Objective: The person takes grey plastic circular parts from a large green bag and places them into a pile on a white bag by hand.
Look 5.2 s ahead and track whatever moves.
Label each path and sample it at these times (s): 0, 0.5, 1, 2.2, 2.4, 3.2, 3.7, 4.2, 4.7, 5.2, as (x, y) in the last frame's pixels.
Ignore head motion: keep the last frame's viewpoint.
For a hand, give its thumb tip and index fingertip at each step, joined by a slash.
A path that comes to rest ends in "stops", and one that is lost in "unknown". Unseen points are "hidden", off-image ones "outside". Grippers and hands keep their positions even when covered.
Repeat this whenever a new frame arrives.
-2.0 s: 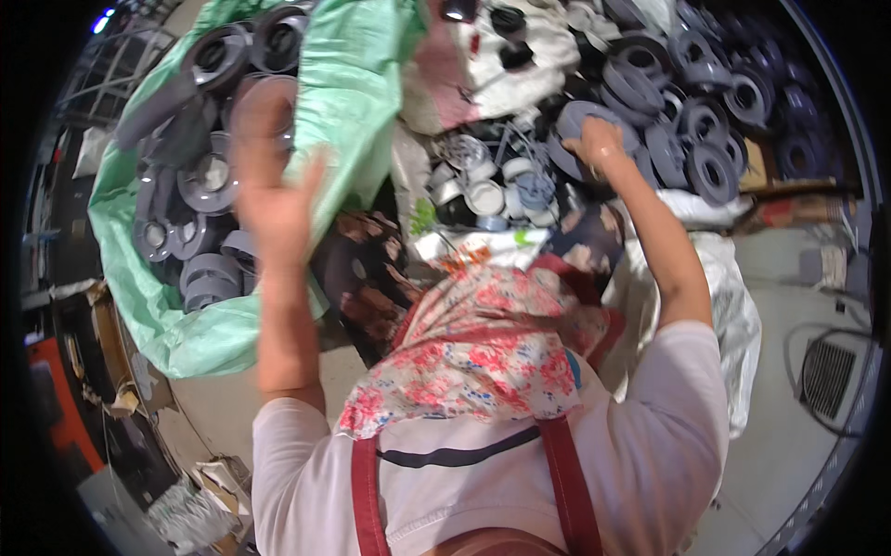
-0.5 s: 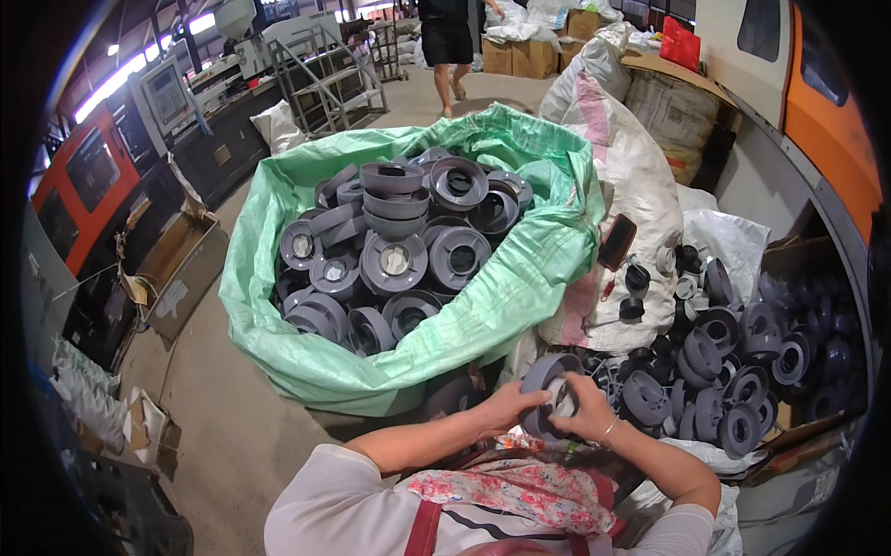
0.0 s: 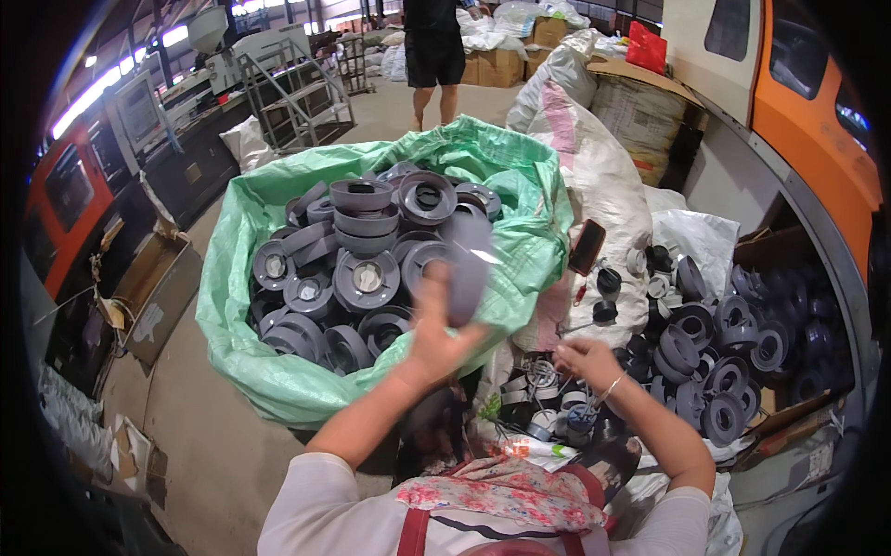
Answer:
grey plastic ring: hidden hidden (723, 307) (672, 362) (647, 346) (497, 390) (489, 385) (524, 398) (520, 387) (339, 152)
white threaded cap: hidden hidden hidden hidden hidden hidden (544, 390) (536, 409) (537, 396) hidden
left hand: (485, 329)/(437, 265) (466, 341)/(472, 350) (490, 367)/(486, 384) (507, 401)/(506, 401) (547, 388)/(544, 387) (508, 395)/(487, 384) (502, 397)/(488, 388) (520, 408)/(520, 402) (526, 409)/(523, 392) (415, 271)/(429, 227)
right hand: (567, 342)/(557, 358) (625, 198)/(622, 226) (722, 479)/(701, 495) (655, 371)/(665, 361) (630, 378)/(641, 353) (532, 440)/(534, 414) (549, 406)/(554, 389) (534, 428)/(535, 384) (526, 420)/(538, 396) (605, 399)/(629, 371)

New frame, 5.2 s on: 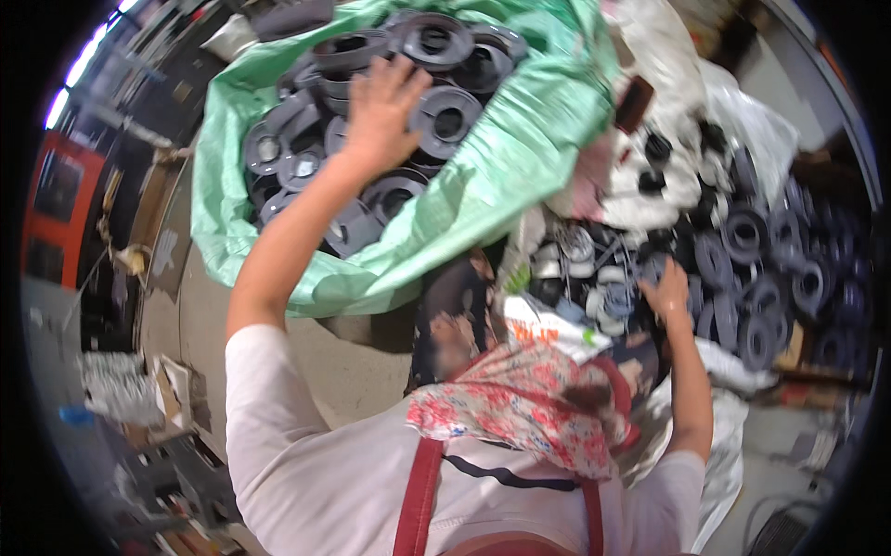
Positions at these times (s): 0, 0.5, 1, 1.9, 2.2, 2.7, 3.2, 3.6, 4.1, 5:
grey plastic ring: (657, 274) (668, 282) (666, 262) (578, 225) (562, 219) (599, 270) (617, 267) (477, 60) hidden hidden
grey plastic ring: hidden hidden hidden (715, 259) (715, 259) (715, 259) (715, 259) (717, 257) (615, 241) (632, 278)
left hand: (413, 129)/(424, 75) (370, 106)/(373, 76) (282, 171)/(277, 155) (574, 260)/(558, 235) (564, 234)/(548, 219) (579, 257)/(584, 258) (599, 279)/(598, 264) (470, 106)/(368, 67) (612, 251)/(602, 243) (610, 269)/(611, 267)
right hand: (641, 284)/(669, 255) (651, 309)/(673, 285) (652, 283)/(679, 269) (608, 271)/(610, 265) (607, 264)/(609, 262) (588, 299)/(612, 251) (614, 286)/(625, 277) (676, 246)/(696, 233) (621, 274)/(625, 249) (619, 310)/(630, 259)

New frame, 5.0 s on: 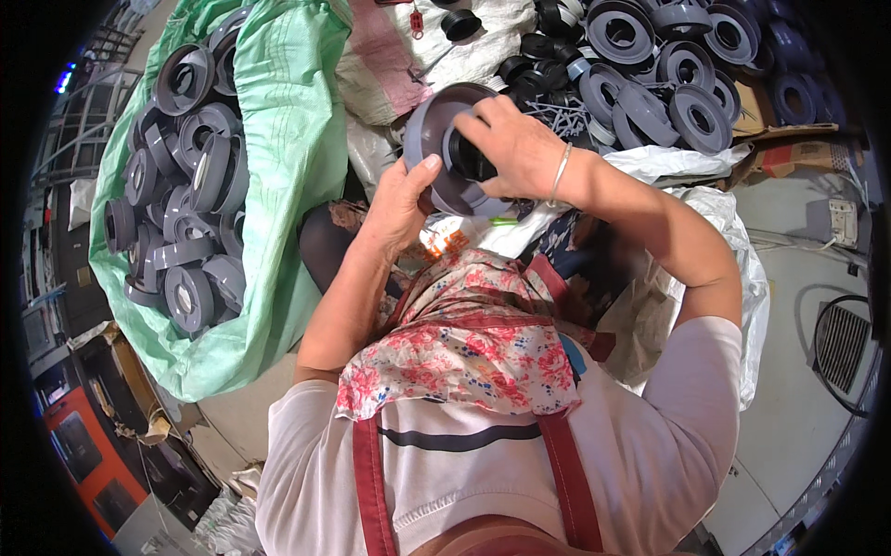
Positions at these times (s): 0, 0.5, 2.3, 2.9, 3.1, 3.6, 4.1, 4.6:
grey plastic ring: (457, 150) (249, 94) hidden hidden hidden hidden hidden hidden
grey plastic ring: (645, 115) (645, 115) (477, 166) (250, 99) (153, 118) hidden hidden hidden
grey plastic ring: hidden hidden (629, 118) (629, 118) (639, 120) (422, 112) (435, 110) (457, 153)
black threaded cap: hidden hidden hidden hidden hidden (515, 71) (486, 81) (479, 153)
left hand: (434, 154)/(449, 145) (296, 131)/(244, 119) (433, 153)/(459, 153) (305, 149)/(253, 130) (231, 121)/(198, 110) (416, 122)/(417, 118) (427, 119)/(437, 119) (444, 157)/(452, 148)
right hand: (491, 182)/(461, 123) (530, 116)/(544, 78) (503, 198)/(467, 141) (506, 118)/(526, 116) (592, 112)/(620, 100) (510, 68)/(507, 54) (504, 76)/(508, 70) (493, 187)/(474, 114)

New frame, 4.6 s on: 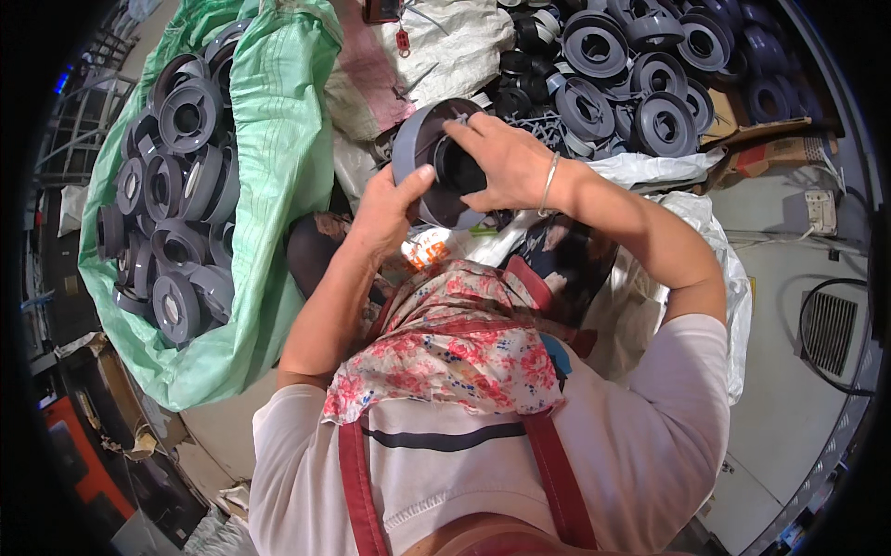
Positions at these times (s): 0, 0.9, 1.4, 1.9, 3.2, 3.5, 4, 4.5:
grey plastic ring: (439, 160) (440, 179) (438, 146) hidden hidden hidden hidden hidden
grey plastic ring: (585, 107) (585, 107) (585, 107) (577, 108) (401, 85) (382, 77) (385, 91) (389, 84)
grey plastic ring: hidden hidden hidden hidden (534, 129) (383, 192) stops
grey plastic ring: hidden hidden hidden hidden (524, 84) (428, 115) stops
left hand: (426, 166)/(434, 159) (412, 177)/(427, 167) (428, 189)/(416, 165) (344, 123)/(330, 103) (402, 125)/(382, 111) (388, 116)/(364, 103) (382, 133)/(361, 117) (378, 113)/(363, 107)
right hand: (473, 195)/(454, 126) (468, 212)/(442, 147) (443, 163)/(448, 162) (545, 127)/(562, 116) (559, 86)/(561, 64) (567, 6)/outside (588, 17)/(616, 14) (630, 26)/(646, 23)

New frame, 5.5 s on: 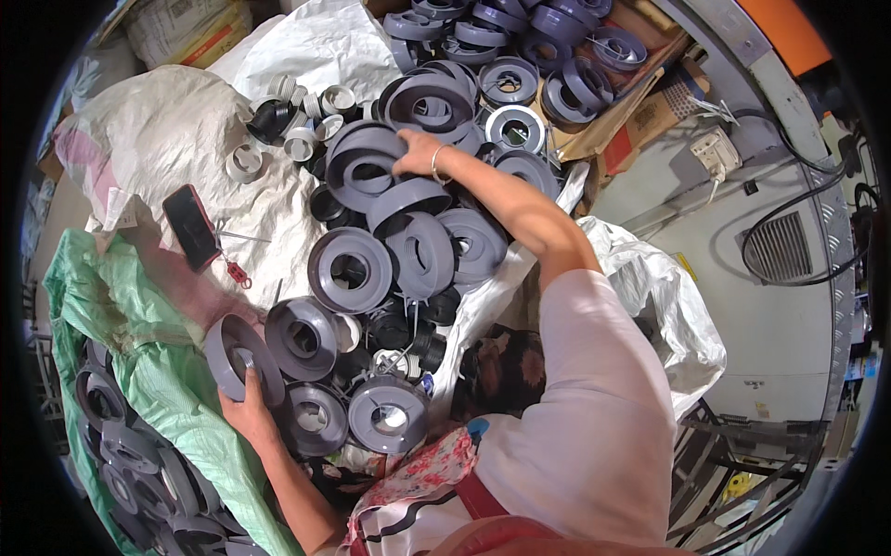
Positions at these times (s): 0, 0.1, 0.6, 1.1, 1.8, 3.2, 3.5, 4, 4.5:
grey plastic ring: (244, 361) (244, 361) (248, 348) (268, 352) (272, 359) (349, 457) (357, 457) (339, 465) (334, 463)
grey plastic ring: (365, 164) (356, 167) (324, 210) (324, 210) hidden hidden hidden hidden hidden
grey plastic ring: hidden hidden hidden (529, 46) (399, 168) hidden hidden hidden hidden
left hand: (248, 371)/(236, 367) (249, 368)/(235, 366) (273, 362)/(237, 357) (296, 371)/(253, 356) (308, 363)/(258, 350) (405, 471)/(350, 457) (402, 475)/(364, 459) (380, 486)/(355, 468) (334, 476)/(332, 454)
right hand: (395, 172)/(404, 133) (387, 191)/(389, 147) (528, 37)/(545, 11) (529, 77)/(535, 69) (397, 190)/(411, 182) (358, 463)/(359, 447) (370, 398)/(381, 418) (392, 351)/(393, 347) (365, 341)/(366, 324)

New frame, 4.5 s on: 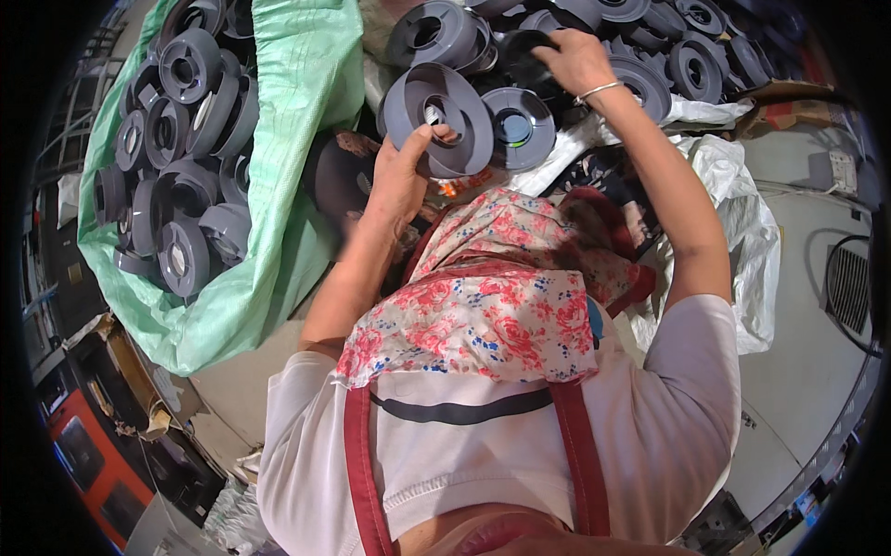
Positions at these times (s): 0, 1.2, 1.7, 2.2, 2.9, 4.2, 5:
grey plastic ring: (437, 120) (450, 128) (115, 92) hidden hidden hidden hidden
black threaded cap: (526, 58) (466, 127) hidden hidden hidden hidden hidden
grey plastic ring: (515, 128) (515, 128) (507, 128) (473, 88) (465, 105) hidden hidden
grey plastic ring: (412, 114) (412, 114) (412, 114) (412, 114) (412, 114) (408, 111) (447, 111)
blue threaded cap: hidden hidden hidden hidden hidden (485, 134) (459, 114)
left hand: (430, 127)/(438, 117) (439, 144)/(429, 127) (468, 136)/(465, 87) (498, 119)/(479, 105) (481, 149)/(469, 122) (408, 88)/(390, 78) (437, 116)/(443, 109)
right hand: (540, 57)/(546, 49) (490, 131)/(510, 165) (526, 134)/(544, 127) (559, 104)/(556, 97) (487, 143)/(493, 78) (507, 133)/(494, 105) (463, 140)/(459, 82)

